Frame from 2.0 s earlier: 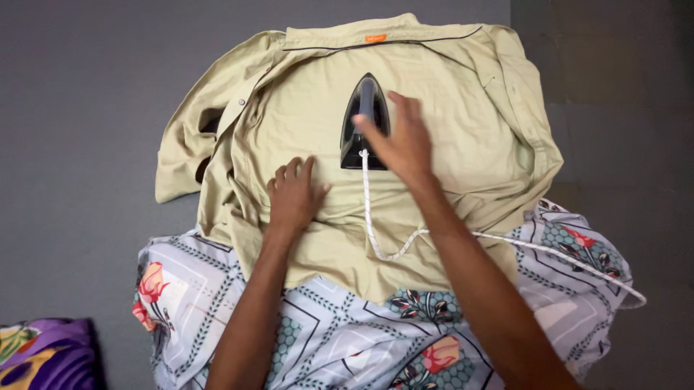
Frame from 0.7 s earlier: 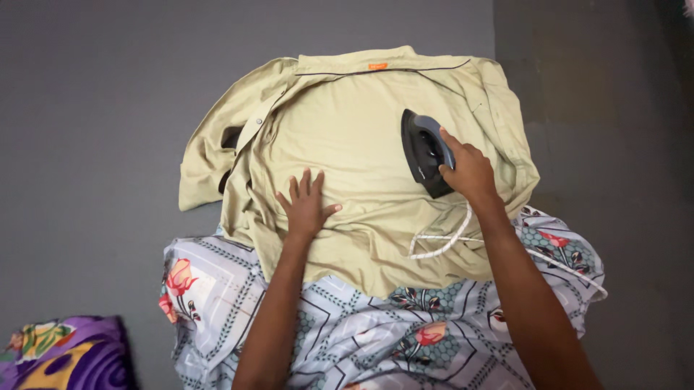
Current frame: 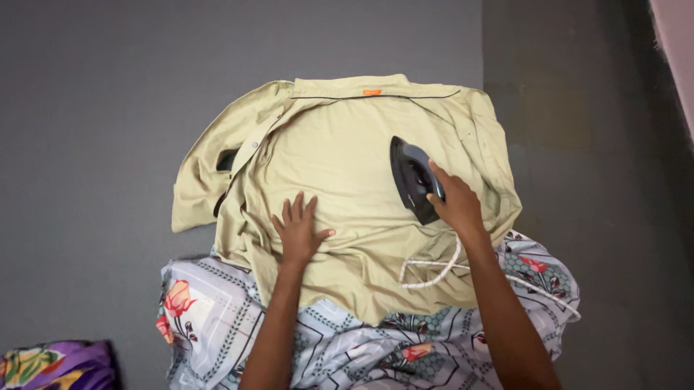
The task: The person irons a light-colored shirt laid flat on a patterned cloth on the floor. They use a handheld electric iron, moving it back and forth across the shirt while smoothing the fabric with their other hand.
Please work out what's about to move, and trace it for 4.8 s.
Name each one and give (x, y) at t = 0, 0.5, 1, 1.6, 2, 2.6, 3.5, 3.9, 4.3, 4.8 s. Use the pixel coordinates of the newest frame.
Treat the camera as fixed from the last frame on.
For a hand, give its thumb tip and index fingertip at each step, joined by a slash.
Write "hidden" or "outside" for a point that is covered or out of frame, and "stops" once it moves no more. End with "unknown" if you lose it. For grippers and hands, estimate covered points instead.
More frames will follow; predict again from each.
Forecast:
black and blue corded iron: (415, 180) (417, 195) (416, 175) (434, 157) (439, 170) (441, 181) (433, 176) (425, 170) (427, 178) (442, 154)
right hand: (429, 199)/(432, 161) (429, 217)/(434, 179) (425, 195)/(432, 158) (440, 172)/(453, 138) (445, 188)/(458, 153) (446, 200)/(458, 164) (437, 196)/(448, 158) (432, 188)/(442, 152) (433, 197)/(444, 160) (446, 168)/(462, 135)

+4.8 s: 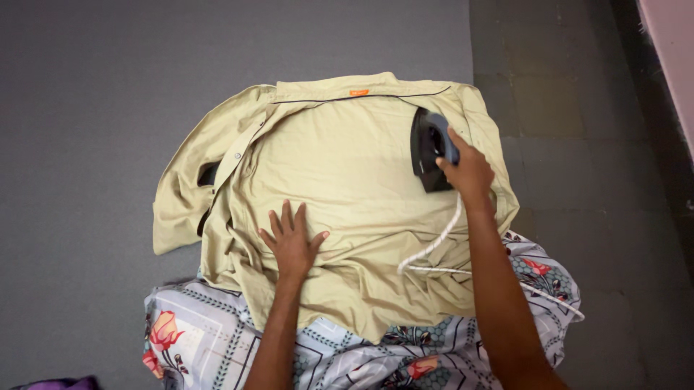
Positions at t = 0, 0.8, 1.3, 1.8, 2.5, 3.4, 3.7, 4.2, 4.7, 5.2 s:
black and blue corded iron: (433, 149) (424, 171) (414, 185) (399, 165) (387, 171) (376, 170) (376, 171) (382, 174) (387, 196) (381, 164)
left hand: (328, 233)/(300, 205) (329, 234)/(300, 205) (329, 234)/(300, 206) (329, 233)/(300, 205) (317, 222)/(299, 204) (301, 207)/(282, 184) stops
right hand: (437, 164)/(452, 129) (429, 188)/(441, 150) (422, 205)/(429, 166) (406, 183)/(414, 144) (394, 189)/(400, 148) (384, 188)/(389, 148) (384, 190)/(387, 150) (391, 192)/(396, 153) (395, 219)/(402, 179) (387, 181)/(394, 142)

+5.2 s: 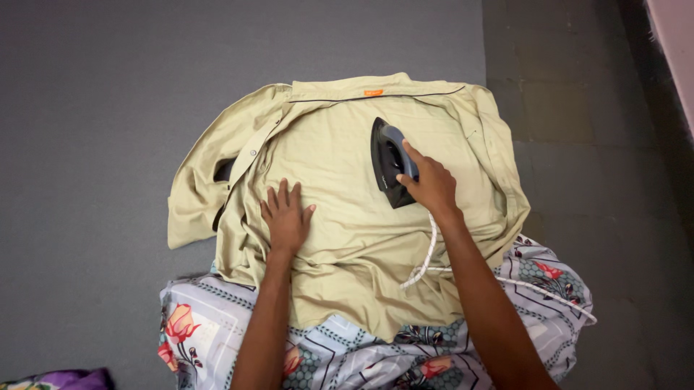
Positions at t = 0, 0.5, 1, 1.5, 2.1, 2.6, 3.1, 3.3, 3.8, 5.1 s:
black and blue corded iron: (393, 163) (396, 180) (393, 177) (389, 161) (392, 176) (392, 182) (392, 179) (392, 183) (393, 167) (439, 148)
right hand: (399, 179)/(406, 141) (404, 200)/(410, 161) (400, 197)/(406, 157) (395, 177)/(402, 138) (399, 194)/(405, 154) (398, 205)/(406, 163) (396, 200)/(404, 159) (397, 204)/(404, 163) (398, 187)/(407, 148) (443, 161)/(460, 125)

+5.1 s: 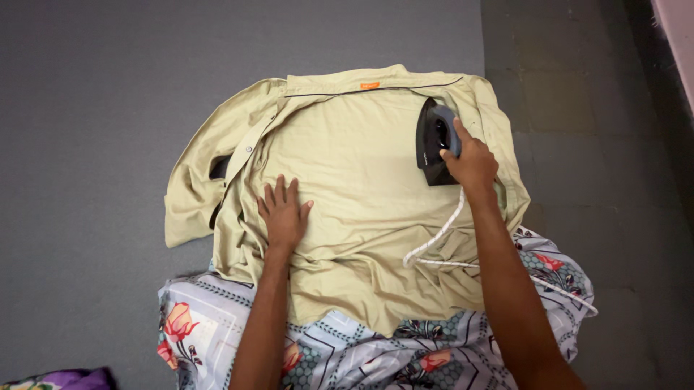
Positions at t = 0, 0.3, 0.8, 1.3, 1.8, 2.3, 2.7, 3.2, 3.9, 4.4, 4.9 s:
black and blue corded iron: (437, 142) (442, 158) (453, 143) (446, 162) (441, 158) (427, 160) (415, 178) (410, 164) (403, 160) (403, 179) (403, 159)
right hand: (441, 155)/(458, 118) (447, 173)/(463, 137) (458, 154)/(474, 119) (453, 177)/(467, 141) (447, 174)/(459, 136) (433, 176)/(444, 140) (423, 198)/(432, 160) (418, 181)/(426, 143) (409, 175)/(417, 138) (413, 199)/(419, 160) (410, 174)/(418, 136)

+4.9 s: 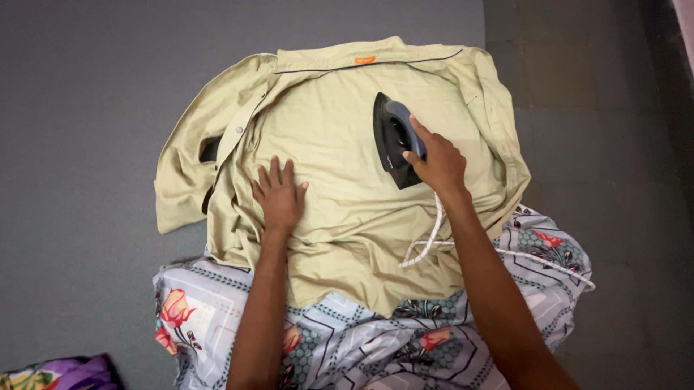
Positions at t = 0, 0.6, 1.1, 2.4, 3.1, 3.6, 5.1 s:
black and blue corded iron: (397, 140) (396, 147) (398, 164) (373, 145) (376, 157) (374, 167) (297, 171)
left hand: (306, 184)/(288, 161) (305, 184)/(288, 161) (306, 185)/(289, 161) (306, 184)/(288, 160) (306, 185)/(288, 161) (305, 185)/(287, 161) (293, 161)/(285, 132)
right hand: (405, 156)/(413, 116) (405, 164)/(412, 125) (408, 184)/(414, 145) (383, 164)/(385, 123) (387, 174)/(390, 135) (384, 188)/(386, 148) (424, 158)/(448, 136)

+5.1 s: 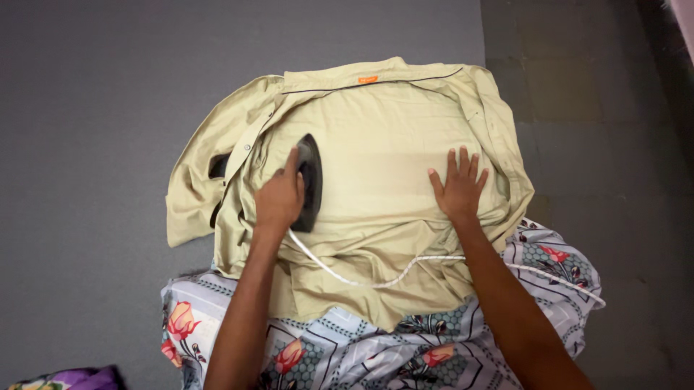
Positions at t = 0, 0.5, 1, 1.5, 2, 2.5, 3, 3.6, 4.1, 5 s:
black and blue corded iron: (304, 184) (301, 180) (300, 161) (304, 176) (304, 145) (313, 180) (317, 146) (325, 169) (329, 149) (344, 141)
left hand: (300, 175)/(292, 147) (297, 169)/(288, 145) (299, 142)/(288, 121) (304, 160)/(295, 140) (305, 124)/(295, 104) (313, 164)/(304, 141) (317, 126)/(308, 107) (326, 151)/(316, 129) (331, 131)/(321, 110) (348, 121)/(339, 101)

